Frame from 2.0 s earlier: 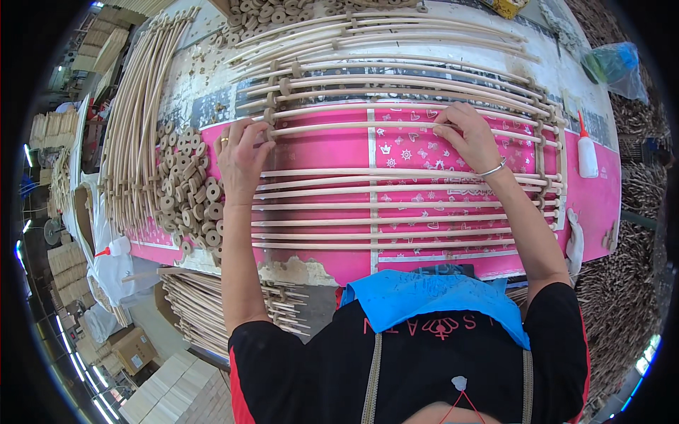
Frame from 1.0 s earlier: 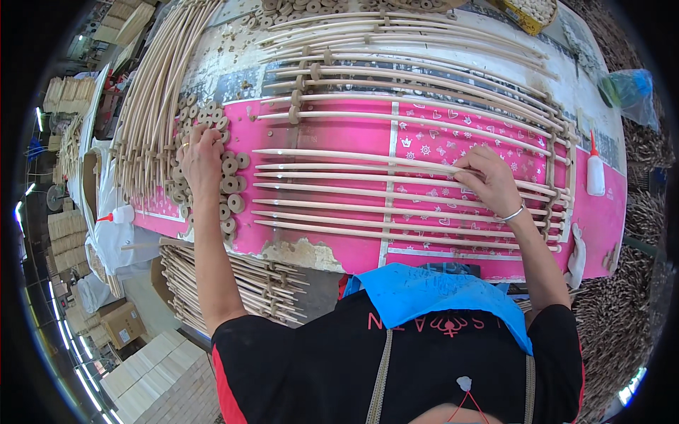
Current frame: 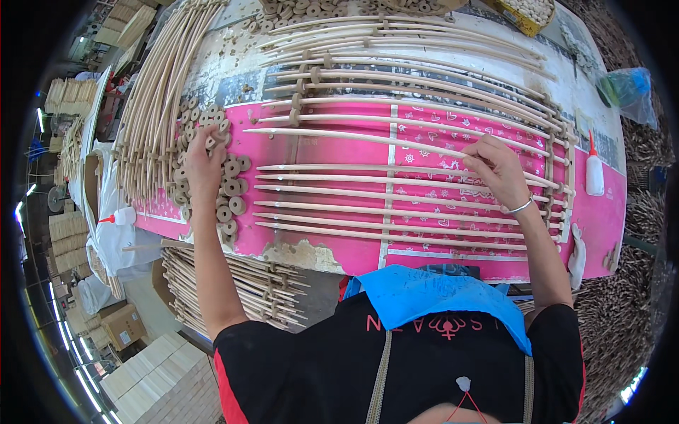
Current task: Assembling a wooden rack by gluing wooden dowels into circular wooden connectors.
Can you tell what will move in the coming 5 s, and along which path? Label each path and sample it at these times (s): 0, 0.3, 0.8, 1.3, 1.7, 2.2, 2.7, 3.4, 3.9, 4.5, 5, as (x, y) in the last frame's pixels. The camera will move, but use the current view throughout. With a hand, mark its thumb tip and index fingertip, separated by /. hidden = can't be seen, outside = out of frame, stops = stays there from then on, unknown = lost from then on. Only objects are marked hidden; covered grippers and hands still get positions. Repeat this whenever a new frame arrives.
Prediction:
pointed wooden dowel with ball end: (401, 143) (402, 139) (402, 137) (401, 137) (405, 137) (403, 138) (400, 138) (406, 144) (407, 142) (414, 121) (407, 122)
brown wooden ring connector: (215, 139) (235, 131) (254, 134) (261, 136) (266, 134) (268, 135) (259, 137) (282, 140) (285, 140) (297, 116) (295, 119)
left hand: (223, 146)/(218, 129) (238, 139)/(236, 118) (251, 140)/(228, 113) (257, 139)/(231, 113) (264, 138)/(238, 111) (269, 138)/(244, 110) (266, 143)/(266, 117) (288, 149)/(286, 128) (288, 150)/(286, 130) (264, 131)/(242, 102) (219, 158)/(212, 141)
right hand: (468, 161)/(469, 155) (466, 156)/(467, 150) (459, 153)/(465, 142) (455, 148)/(458, 140) (449, 144)/(454, 137) (447, 144)/(448, 144) (438, 143)/(439, 142) (447, 154)/(450, 144) (448, 149)/(451, 143) (472, 124)/(474, 119) (472, 125)/(473, 117)

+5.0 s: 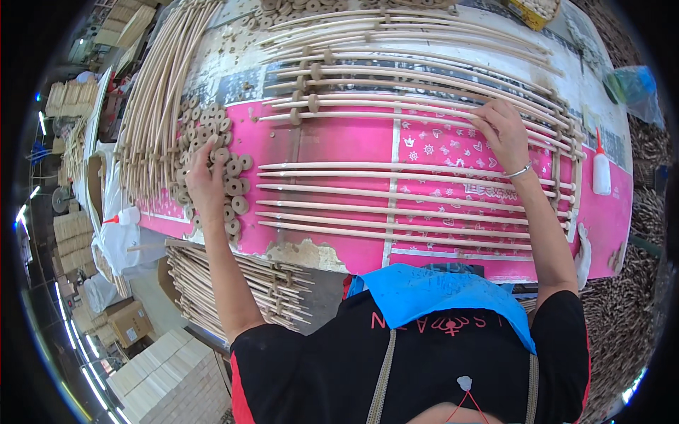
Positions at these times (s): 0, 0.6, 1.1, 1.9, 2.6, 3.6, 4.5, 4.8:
pointed wooden dowel with ball end: (406, 166) (406, 166) (404, 157) (405, 148) (392, 142) (409, 142) (409, 142) (414, 122)
brown wooden ring connector: (221, 156) (243, 152) (237, 148) (267, 143) (250, 149) (286, 142) (282, 142) (294, 121)
left hand: (220, 157)/(212, 140) (250, 161)/(244, 145) (237, 155)/(238, 144) (261, 148)/(269, 142) (254, 150)/(260, 138) (289, 154)/(285, 132) (284, 154)/(282, 129) (270, 149)/(244, 117)
right hand: (476, 120)/(477, 112) (457, 168)/(458, 158) (455, 166)/(458, 160) (457, 160)/(458, 152) (438, 147)/(443, 143) (454, 148)/(460, 143) (454, 152)/(461, 147) (480, 121)/(485, 116)

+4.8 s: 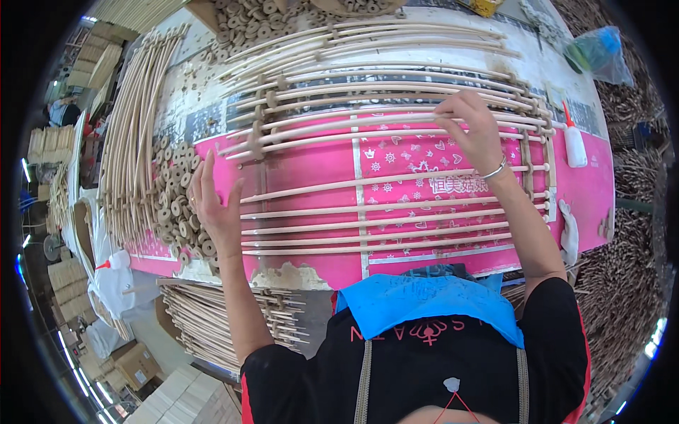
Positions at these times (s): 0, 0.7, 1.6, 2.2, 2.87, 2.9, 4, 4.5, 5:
pointed wooden dowel with ball end: (375, 179) (375, 179) (370, 168) (365, 167) (361, 158) (362, 157) (373, 152) (374, 152) (376, 133)
brown wooden ring connector: hidden (202, 189) (209, 187) (225, 182) (228, 181) (229, 178) (259, 170) (260, 168) (258, 150)
left hand: (241, 180)/(212, 153) (208, 202)/(198, 180) (211, 197)/(206, 183) (215, 184)/(210, 169) (231, 181)/(209, 162) (231, 182)/(210, 163) (258, 181)/(252, 164) (259, 180)/(253, 162) (230, 177)/(214, 158)
right hand: (439, 120)/(444, 114) (445, 106)/(446, 97) (418, 168)/(421, 160) (421, 166)/(421, 158) (403, 157)/(406, 150) (402, 155)/(406, 149) (417, 152)/(419, 146) (413, 154)/(417, 147) (439, 124)/(440, 118)

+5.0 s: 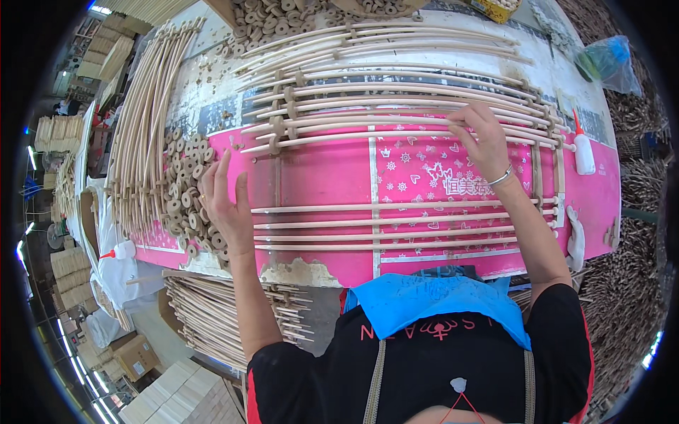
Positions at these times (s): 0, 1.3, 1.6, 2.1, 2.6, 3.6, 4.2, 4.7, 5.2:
pointed wooden dowel with ball end: (390, 206) (386, 206) (382, 191) (383, 187) (381, 172) (372, 167) (388, 164) (386, 156) (386, 156)
brown wooden ring connector: hidden (225, 205) (219, 196) (222, 191) (246, 177) (244, 182) (270, 175) (274, 171) (274, 171)
left hand: (243, 172)/(228, 152) (237, 215)/(224, 194) (221, 203)/(218, 192) (217, 194)/(225, 192) (240, 179)/(249, 173) (229, 192)/(225, 182) (271, 187)/(265, 169) (244, 186)/(235, 169) (235, 236)/(227, 216)
right hand: (452, 127)/(454, 121) (426, 207)/(428, 197) (430, 195)/(429, 187) (428, 192)/(428, 183) (426, 179)/(427, 169) (409, 169)/(414, 164) (423, 166)/(424, 157) (430, 164)/(433, 153) (416, 222)/(419, 210)

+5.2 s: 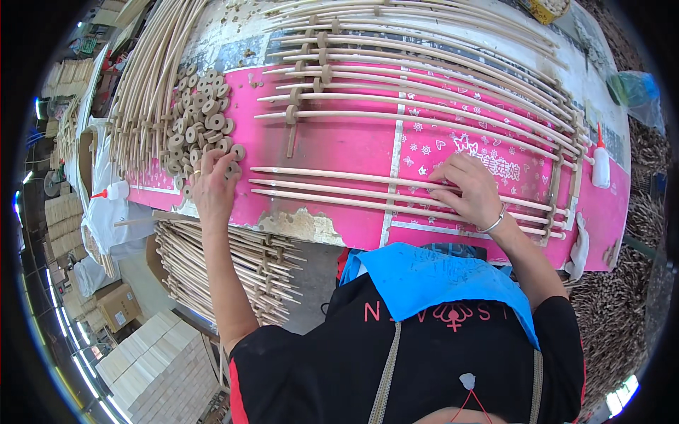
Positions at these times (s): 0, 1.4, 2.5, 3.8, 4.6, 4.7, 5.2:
pointed wooden dowel with ball end: (404, 182) (404, 151) (414, 142) (413, 140) (385, 142) (383, 140) (411, 140)
brown wooden ring connector: (230, 169) (257, 136) (278, 133) (286, 133) (252, 133) (252, 131) (267, 129)
white glue bottle with red nozzle: (601, 165) (601, 165) (601, 165) (601, 165) (601, 165) (599, 168) (563, 122)
left hand: (238, 179)/(233, 156) (246, 136)/(234, 117) (271, 134)/(251, 112) (282, 147)/(276, 119) (249, 142)/(247, 120) (251, 140)/(250, 117) (266, 140)/(262, 118)
right hand: (434, 190)/(439, 179) (439, 164)/(444, 158) (438, 148)/(442, 145) (446, 150)/(448, 140) (598, 165)/(618, 175) (597, 169)/(617, 182) (563, 144)/(577, 119)

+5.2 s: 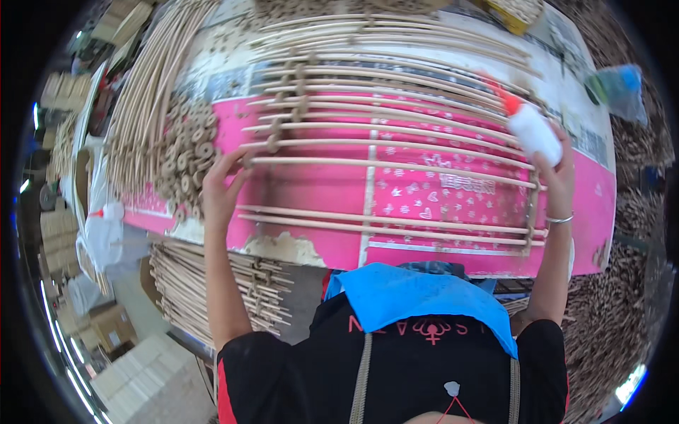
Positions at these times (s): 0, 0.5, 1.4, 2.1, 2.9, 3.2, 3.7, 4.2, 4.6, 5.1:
pointed wooden dowel with ball end: (384, 164) (374, 163) (369, 163) (387, 167) (379, 169) (381, 166) (380, 167) (384, 166) stops
brown wooden ring connector: (248, 161) (249, 162) (251, 162) (249, 163) (241, 169) (247, 166) (255, 166) (267, 165) (259, 163) (266, 161)
white glue bottle with red nozzle: (532, 129) (309, 144) (303, 143) (393, 122) (571, 156) (577, 166) stops
left hand: (248, 172)/(244, 151) (248, 176)/(242, 152) (250, 176)/(245, 152) (248, 175)/(245, 152) (240, 181)/(239, 160) (247, 179)/(244, 156) (256, 179)/(252, 155) (268, 179)/(264, 156) (258, 173)/(257, 151) (196, 194)/(192, 182)
right hand: (533, 151)/(546, 123) (324, 160)/(316, 119) (316, 150)/(309, 121) (401, 133)/(411, 102) (562, 141)/(572, 135) (442, 175)/(443, 157) (439, 176)/(442, 167) (439, 172)/(444, 169) (428, 168)/(434, 163) (432, 223)/(432, 210)

